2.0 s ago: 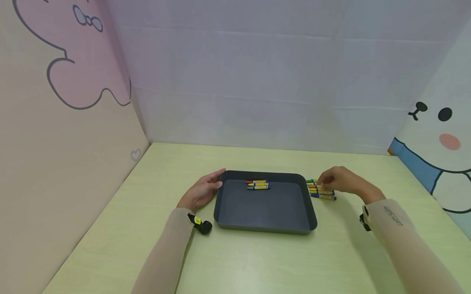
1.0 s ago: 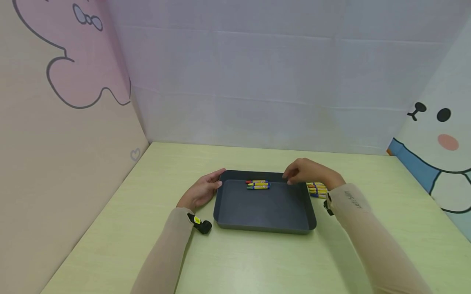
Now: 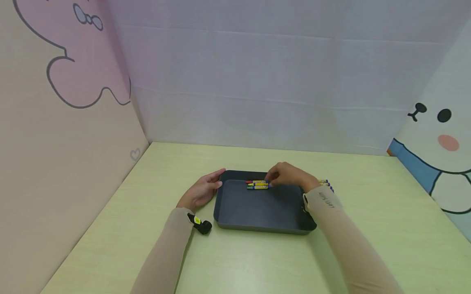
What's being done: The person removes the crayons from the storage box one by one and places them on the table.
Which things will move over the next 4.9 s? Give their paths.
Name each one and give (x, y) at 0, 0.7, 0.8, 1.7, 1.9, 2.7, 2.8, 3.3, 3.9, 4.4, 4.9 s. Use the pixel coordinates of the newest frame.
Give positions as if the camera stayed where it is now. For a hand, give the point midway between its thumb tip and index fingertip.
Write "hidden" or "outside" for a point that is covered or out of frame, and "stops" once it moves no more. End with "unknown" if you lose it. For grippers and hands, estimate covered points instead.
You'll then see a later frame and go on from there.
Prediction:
green crayon: (258, 188) (258, 188) (257, 188) (257, 187) (257, 187) (258, 186) (258, 186) (261, 185) (268, 182) (277, 181) (287, 180)
right hand: (266, 183) (260, 187) (260, 187) (259, 188) (259, 188) (260, 187) (260, 187) (263, 187) (269, 184) (279, 183) (289, 182)

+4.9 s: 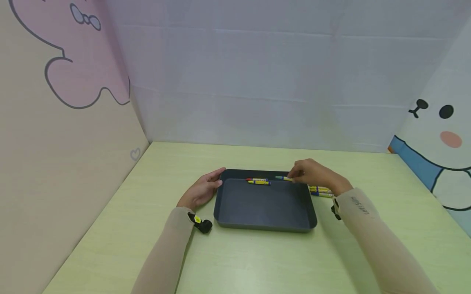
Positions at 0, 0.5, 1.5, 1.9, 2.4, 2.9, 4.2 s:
green crayon: (287, 179) (298, 179) (316, 181) (320, 184) (322, 195) stops
right hand: (289, 181) (301, 181) (319, 185) (324, 188) (325, 196) stops

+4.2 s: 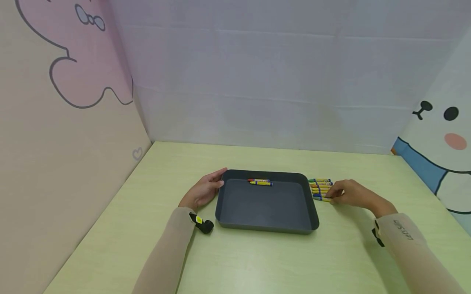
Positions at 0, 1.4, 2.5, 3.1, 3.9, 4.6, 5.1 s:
right hand: (328, 200) (302, 176) (274, 177) (266, 181) (263, 185) stops

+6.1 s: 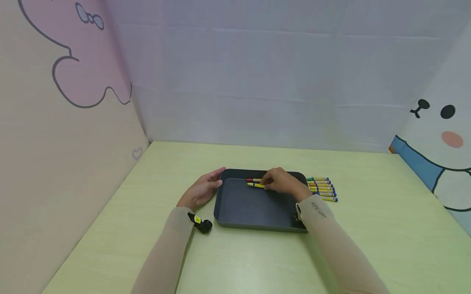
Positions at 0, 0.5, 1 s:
yellow crayon: (258, 185) (264, 184) (275, 178)
right hand: (261, 186) (267, 185) (278, 180)

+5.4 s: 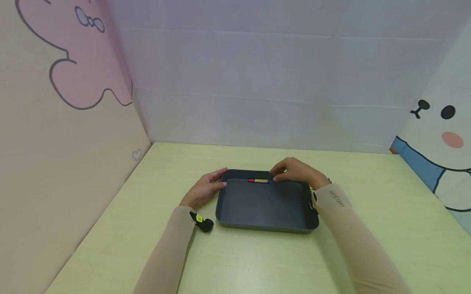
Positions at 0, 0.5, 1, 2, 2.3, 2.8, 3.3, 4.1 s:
red crayon: (258, 180) (258, 180) (260, 182) (259, 188) (261, 186) (264, 183) (279, 181) (309, 183)
right hand: (271, 176) (264, 181) (262, 185) (261, 189) (262, 187) (266, 185) (282, 183) (313, 184)

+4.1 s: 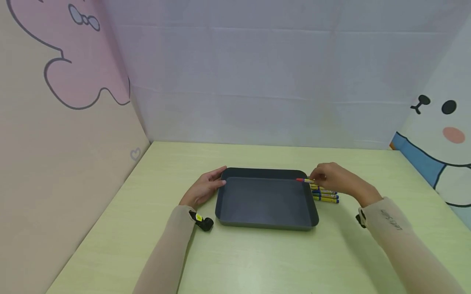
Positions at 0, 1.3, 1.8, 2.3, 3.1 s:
red crayon: (308, 180) (327, 201) stops
right hand: (311, 182) (330, 204) stops

